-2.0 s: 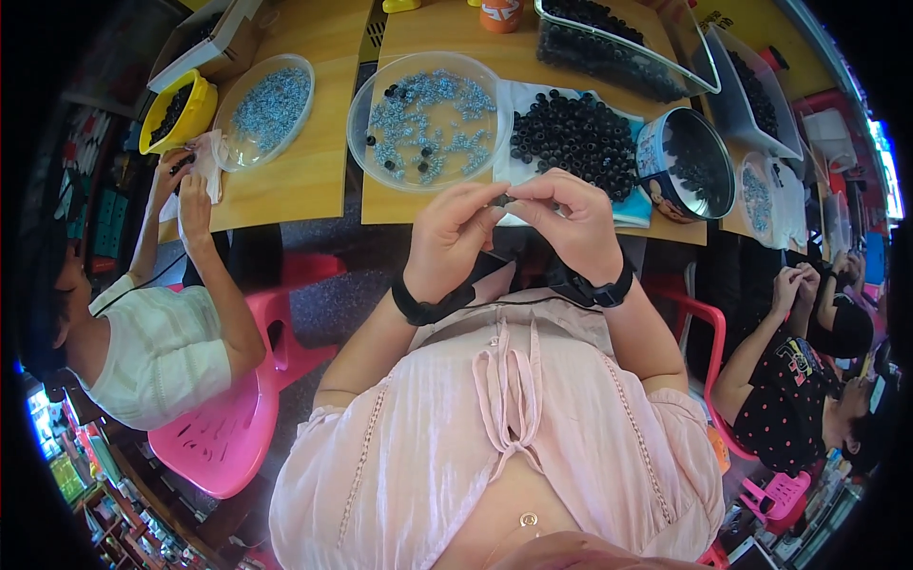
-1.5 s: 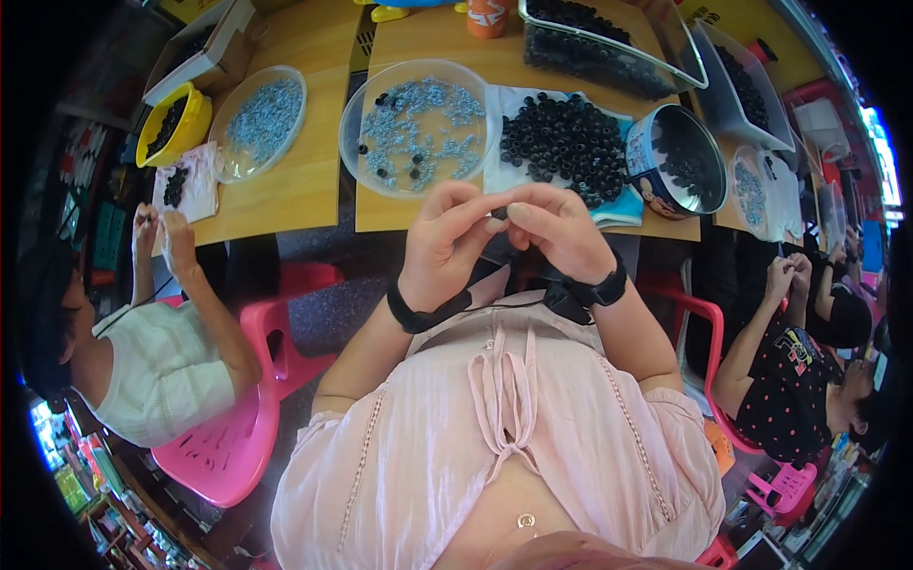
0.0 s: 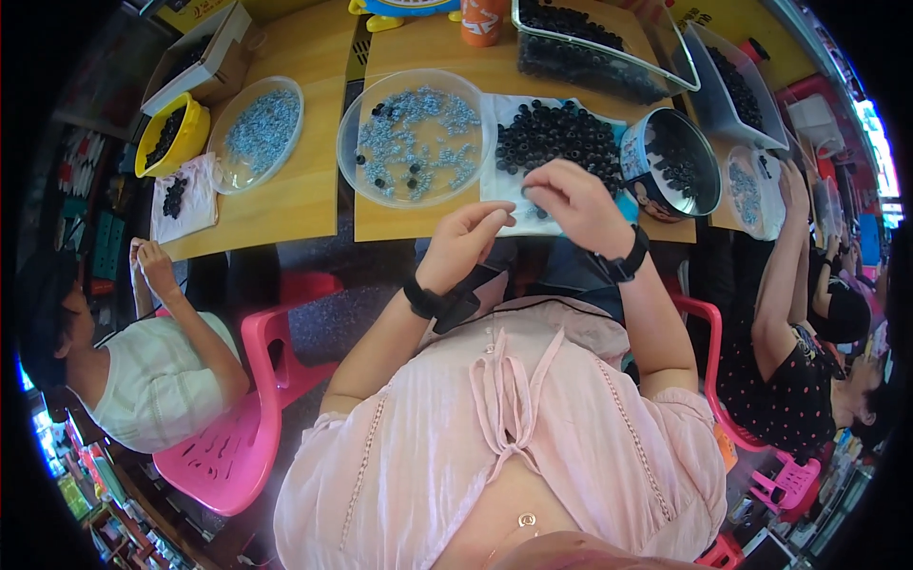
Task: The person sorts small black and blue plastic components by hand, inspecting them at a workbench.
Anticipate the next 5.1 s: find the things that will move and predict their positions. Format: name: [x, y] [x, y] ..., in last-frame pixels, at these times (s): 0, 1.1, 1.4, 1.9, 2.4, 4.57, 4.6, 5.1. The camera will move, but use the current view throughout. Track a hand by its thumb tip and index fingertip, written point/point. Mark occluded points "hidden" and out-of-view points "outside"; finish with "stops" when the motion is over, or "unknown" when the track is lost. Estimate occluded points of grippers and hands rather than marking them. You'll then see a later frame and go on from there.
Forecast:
small black plastic cap: hidden hidden [441, 206] [439, 207] [439, 197] [480, 230] stops
right hand: [536, 195]/[532, 187] [450, 137]/[451, 135] [446, 125]/[456, 119] [451, 119]/[454, 113] [458, 185]/[452, 172] [558, 170]/[555, 166] [557, 170]/[552, 168] [561, 143]/[555, 139]

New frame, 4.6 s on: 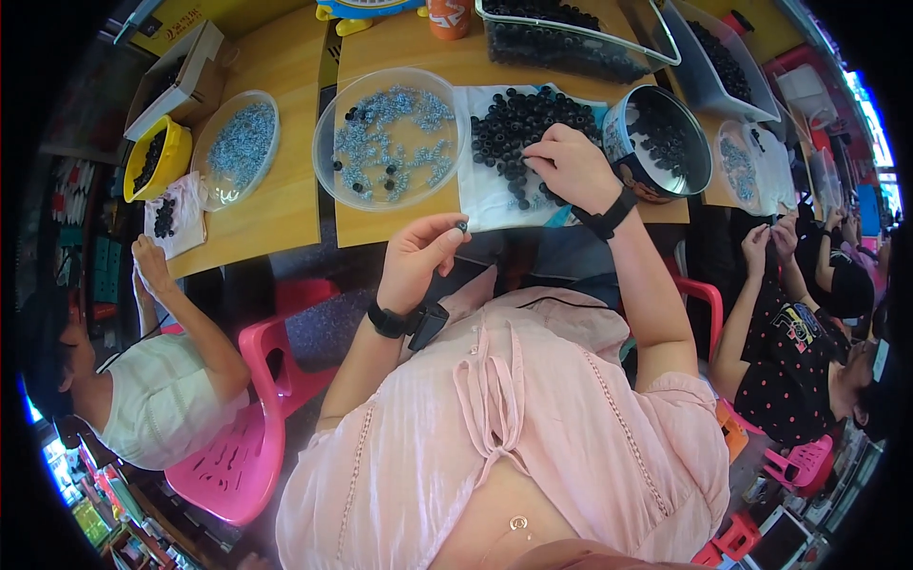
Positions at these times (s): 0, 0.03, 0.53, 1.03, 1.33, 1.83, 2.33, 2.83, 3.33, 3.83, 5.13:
small black plastic cap: [462, 227] [462, 226] [462, 223] [476, 201] [506, 191] [510, 186] [504, 193] [500, 200] stops
left hand: [454, 233]/[463, 218] [454, 233]/[463, 217] [455, 231]/[462, 215] [465, 211]/[474, 195] [497, 199]/[507, 183] [504, 193]/[513, 175] [507, 171]/[515, 157] [493, 207]/[502, 194] stops
right hand: [540, 158]/[536, 154] [539, 158]/[534, 156] [541, 130]/[535, 126] [523, 159]/[518, 144] [520, 193]/[508, 178] [523, 188]/[514, 174] [542, 125]/[536, 116] [558, 150]/[543, 141] [569, 87]/[557, 80] [557, 94]/[552, 85] [551, 114]/[546, 105]

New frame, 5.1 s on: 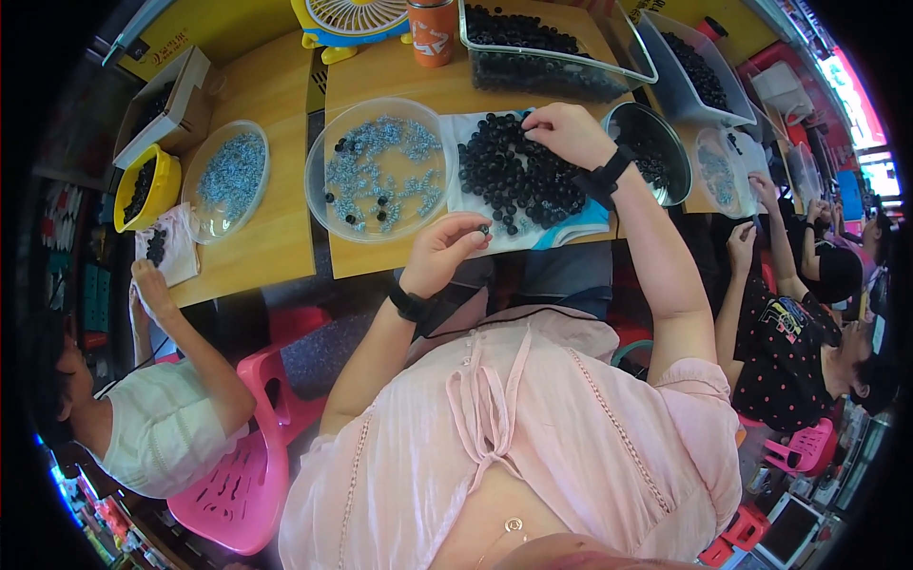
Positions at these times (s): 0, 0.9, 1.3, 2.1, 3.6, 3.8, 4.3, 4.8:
small black plastic cap: [484, 229] [484, 230] [483, 230] [483, 230] [483, 166] [485, 162] [485, 149] [494, 155]
left hand: [477, 236]/[488, 223] [476, 236]/[487, 223] [478, 237]/[487, 223] [479, 237]/[487, 223] [487, 175]/[485, 161] [486, 172]/[482, 156] [484, 155]/[482, 145] [489, 162]/[494, 150]
right hand: [532, 138]/[527, 130] [505, 154]/[496, 144] [521, 149]/[518, 151] [491, 144]/[485, 143] [503, 194]/[499, 186] [503, 188]/[499, 179] [516, 179]/[518, 172] [519, 181]/[515, 156]

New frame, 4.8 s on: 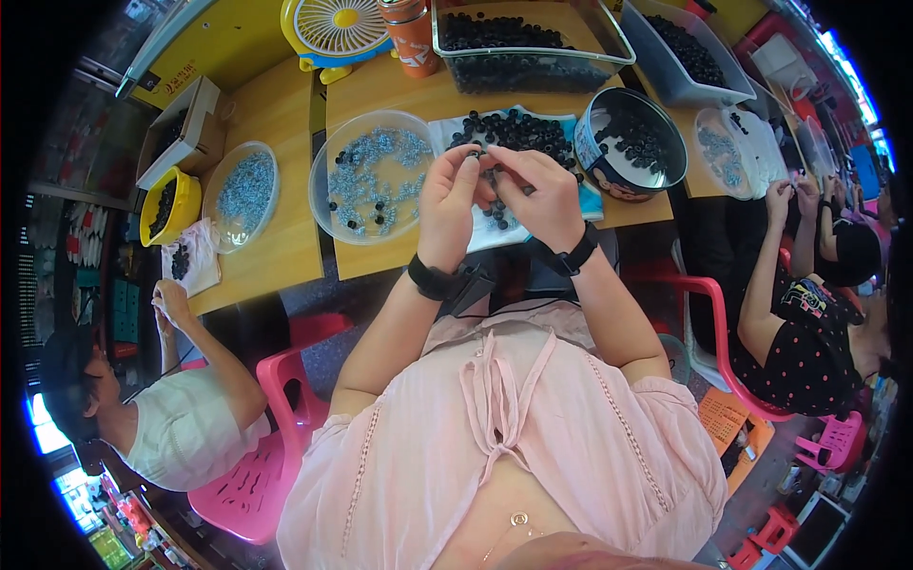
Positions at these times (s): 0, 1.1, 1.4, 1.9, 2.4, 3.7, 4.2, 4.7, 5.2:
small black plastic cap: [476, 152] [487, 191] [486, 200] [489, 216] hidden hidden hidden hidden hidden
small black plastic cap: hidden hidden hidden hidden hidden hidden [489, 151] [470, 231] [475, 227]
left hand: [471, 160]/[477, 148] [483, 204]/[486, 181] [482, 214]/[484, 191] [485, 226]/[491, 201] [487, 231]/[488, 205] [474, 232]/[474, 222] [469, 224]/[474, 216] [462, 233]/[474, 224] [473, 230]/[480, 221]
right hand: [504, 175]/[496, 151] [507, 198]/[500, 179] [503, 209]/[497, 193] [506, 211]/[488, 198] [522, 206]/[519, 213] [539, 133]/[542, 134] [498, 160]/[501, 148] [483, 235]/[472, 220] [546, 132]/[540, 126]

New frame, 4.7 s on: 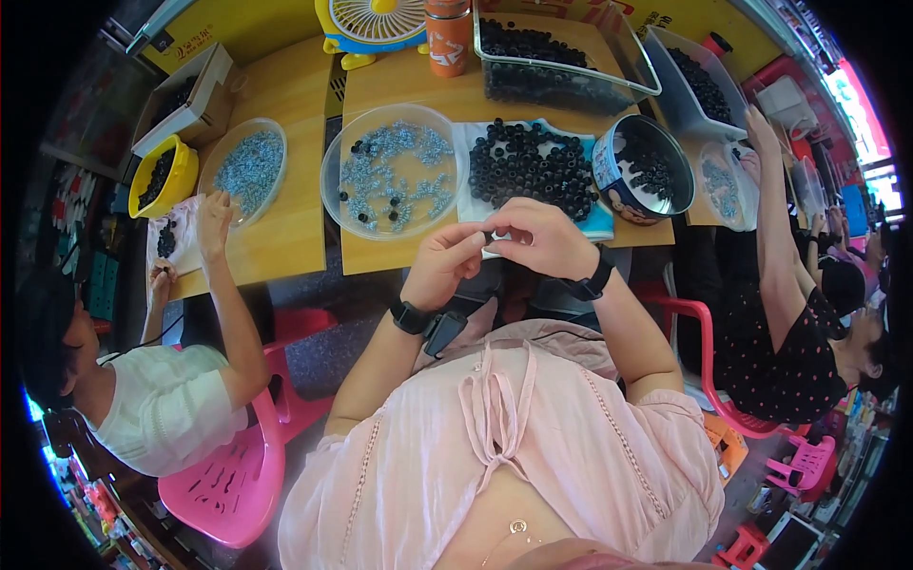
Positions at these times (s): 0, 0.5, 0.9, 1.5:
right hand: [502, 242]/[492, 225] [564, 148]/[558, 141] [553, 156]/[547, 150] [496, 240]/[486, 223]

